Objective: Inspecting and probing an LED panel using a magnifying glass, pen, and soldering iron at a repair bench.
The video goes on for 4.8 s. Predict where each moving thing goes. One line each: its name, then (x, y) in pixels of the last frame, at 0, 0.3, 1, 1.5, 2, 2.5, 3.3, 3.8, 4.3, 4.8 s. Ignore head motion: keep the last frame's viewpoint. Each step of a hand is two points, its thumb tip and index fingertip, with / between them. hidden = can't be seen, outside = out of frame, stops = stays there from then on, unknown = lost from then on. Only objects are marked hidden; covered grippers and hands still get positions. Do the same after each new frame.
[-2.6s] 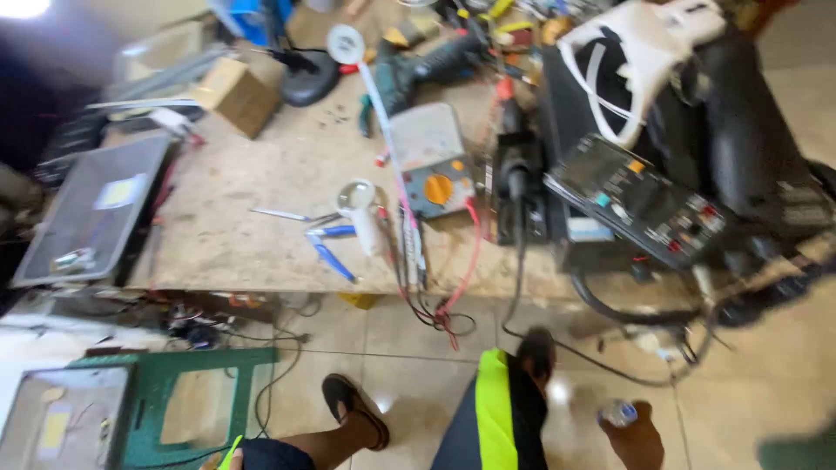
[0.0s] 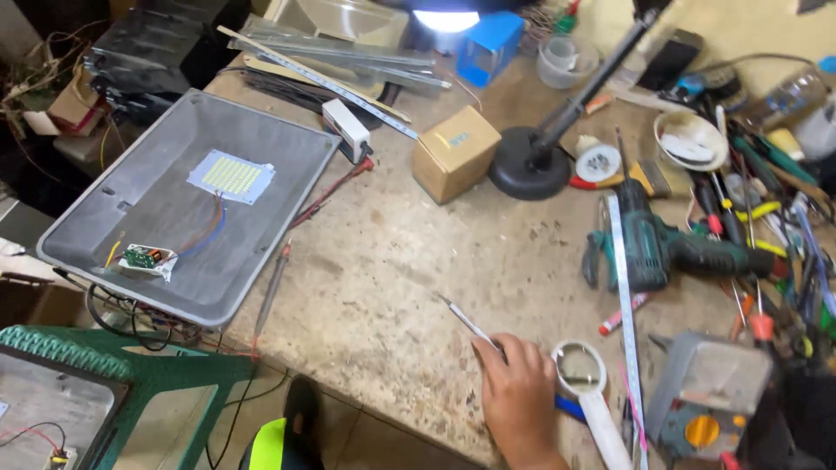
gray floodlight housing with LED panel: (193, 202) (193, 202) (193, 202) (197, 204) (169, 239) (396, 321) (397, 324) (404, 311) stops
white pen with blue end: (473, 326) (502, 306) (521, 325) stops
white magnifying glass: (584, 381) (584, 381) (584, 381) (584, 381) (584, 381) (584, 381) (600, 370) (434, 358) stops
right hand: (485, 362)/(475, 342) (511, 350)/(504, 323) (310, 282)/(319, 268) (278, 232)/(296, 235) (288, 272)/(307, 262) (479, 383)/(490, 365) (602, 406)/(619, 376) (441, 395)/(461, 374) stops

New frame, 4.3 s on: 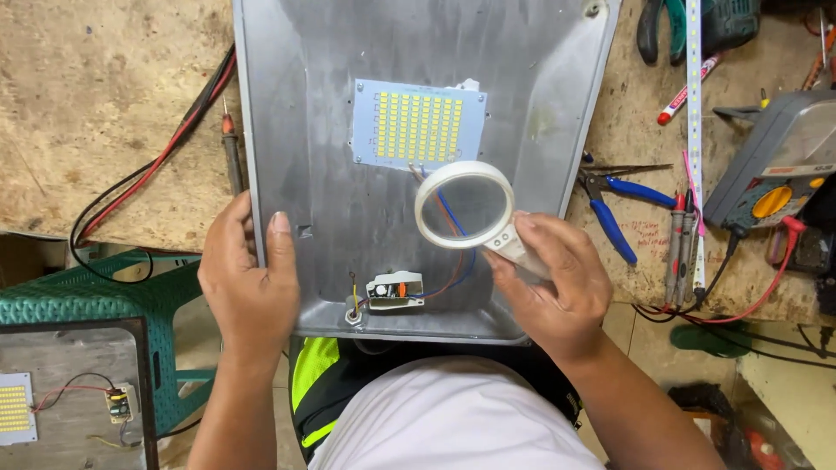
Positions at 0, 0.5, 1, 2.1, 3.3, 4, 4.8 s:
white pen with blue end: (562, 136) (562, 136) (562, 136) (562, 136) (585, 181) (524, 255) (516, 238)
white magnifying glass: (473, 213) (470, 213) (524, 208) (402, 232) (448, 192) stops
left hand: (276, 216)/(252, 192) (273, 216)/(251, 194) (274, 219)/(250, 196) (453, 265)/(476, 246) (438, 234)/(419, 204) (440, 239)/(414, 213) (438, 236)/(415, 214)
right hand: (490, 250)/(518, 225) (489, 253)/(517, 224) (529, 252)/(572, 228) (447, 327)/(479, 322) (622, 184)/(625, 181) (505, 235)/(513, 221) (480, 212)/(491, 206)

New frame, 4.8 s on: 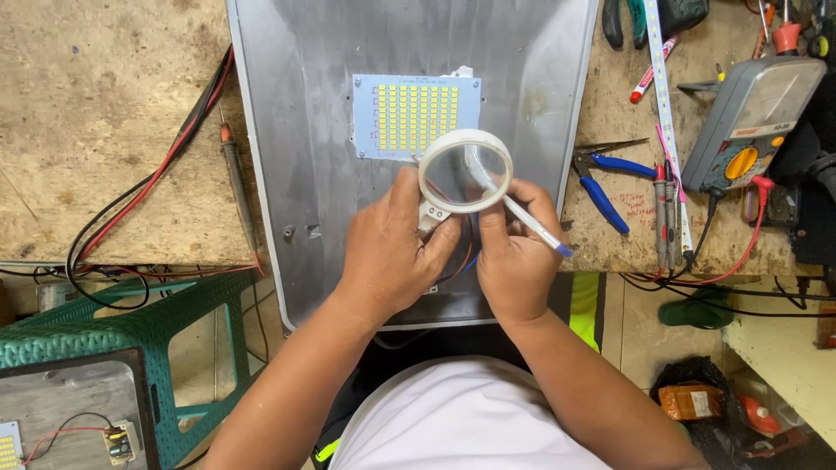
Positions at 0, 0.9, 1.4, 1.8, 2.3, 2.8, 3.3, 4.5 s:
white pen with blue end: (522, 215) (523, 217) (522, 216) (608, 224) (636, 122) stops
white magnifying glass: (460, 180) (458, 178) (458, 177) (447, 176) (423, 169) (437, 174) (465, 187) (471, 182)
black soldering iron: (830, 179) (830, 179) (830, 179) (830, 179) (830, 179) outside (661, 234) (580, 206)
left hand: (453, 216)/(428, 199) (451, 214)/(428, 194) (452, 211)/(429, 193) (452, 212)/(423, 182) (442, 205)/(418, 166) (455, 207)/(431, 171) (460, 223)/(459, 183) (462, 215)/(438, 204)
right hand: (489, 190)/(498, 184) (494, 191)/(502, 185) (490, 189)/(500, 183) (597, 200)/(600, 193) outside/(833, 206) outside (691, 261)/(699, 240) (589, 201)/(587, 196)

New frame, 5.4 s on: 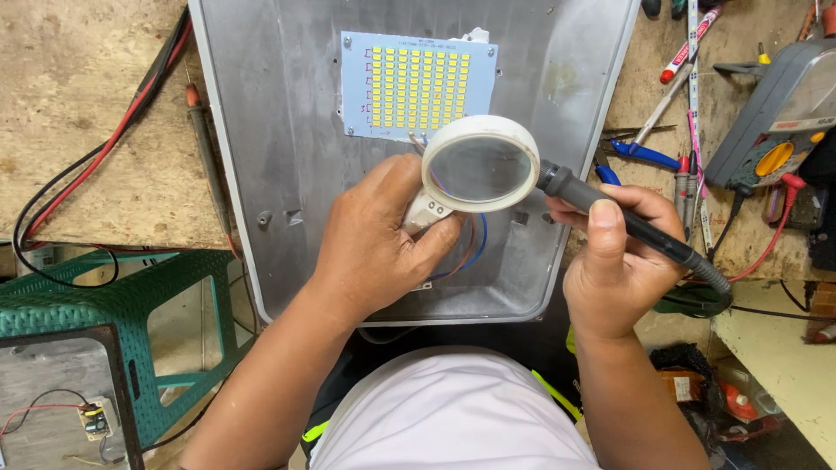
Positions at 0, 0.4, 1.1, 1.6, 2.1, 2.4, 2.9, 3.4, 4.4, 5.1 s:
right hand: (606, 206)/(609, 197) (607, 202)/(610, 194) (600, 203)/(608, 191) (597, 203)/(602, 191) (604, 205)/(613, 195) (601, 206)/(608, 192) (602, 202)/(608, 190) (616, 203)/(619, 195) (614, 197)/(615, 189) (621, 195)/(620, 191)

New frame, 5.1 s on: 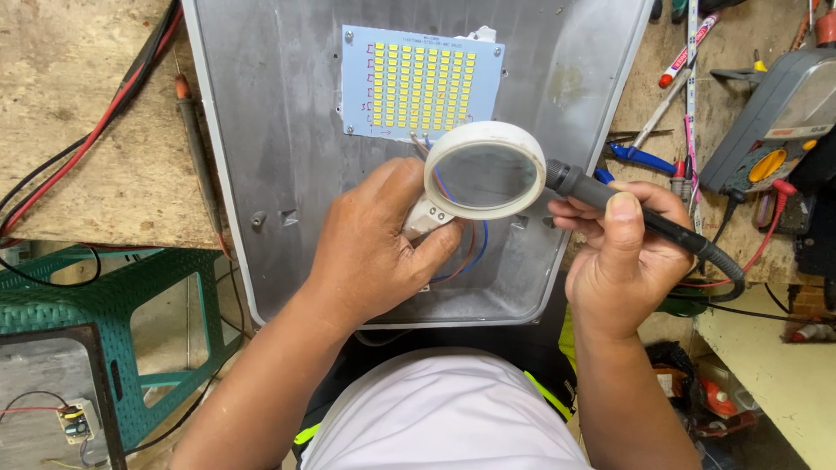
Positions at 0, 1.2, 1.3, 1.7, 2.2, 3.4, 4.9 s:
white magnifying glass: (475, 178) (475, 176) (477, 177) (466, 172) (412, 157) (457, 171) (482, 174)
black soldering iron: (601, 196) (599, 196) (600, 195) (652, 216) outside outside (593, 215)
left hand: (448, 224)/(427, 205) (446, 225)/(430, 199) (449, 225)/(429, 200) (449, 221)/(448, 161) (425, 197)/(420, 161) (459, 213)/(447, 173) (455, 221)/(430, 204)
right hand: (624, 199)/(622, 195) (617, 200)/(619, 192) (617, 200)/(620, 191) (684, 224)/(675, 215) outside outside (580, 218)/(594, 204)

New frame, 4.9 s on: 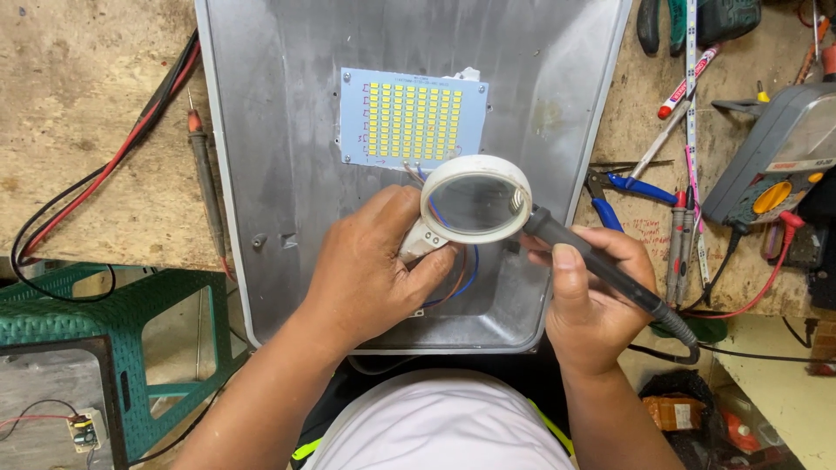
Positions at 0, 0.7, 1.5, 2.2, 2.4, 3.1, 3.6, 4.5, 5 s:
black soldering iron: (577, 248) (578, 249) (577, 246) (581, 246) (593, 236) (578, 240) stops
left hand: (441, 251)/(417, 234) (438, 251)/(419, 229) (438, 248)/(430, 217) (439, 246)/(426, 217) stops
right hand: (563, 251)/(580, 237) (568, 251)/(585, 241) (576, 253)/(594, 238) (577, 256)/(592, 237) (589, 245)/(601, 225) (566, 238)/(577, 224) stops

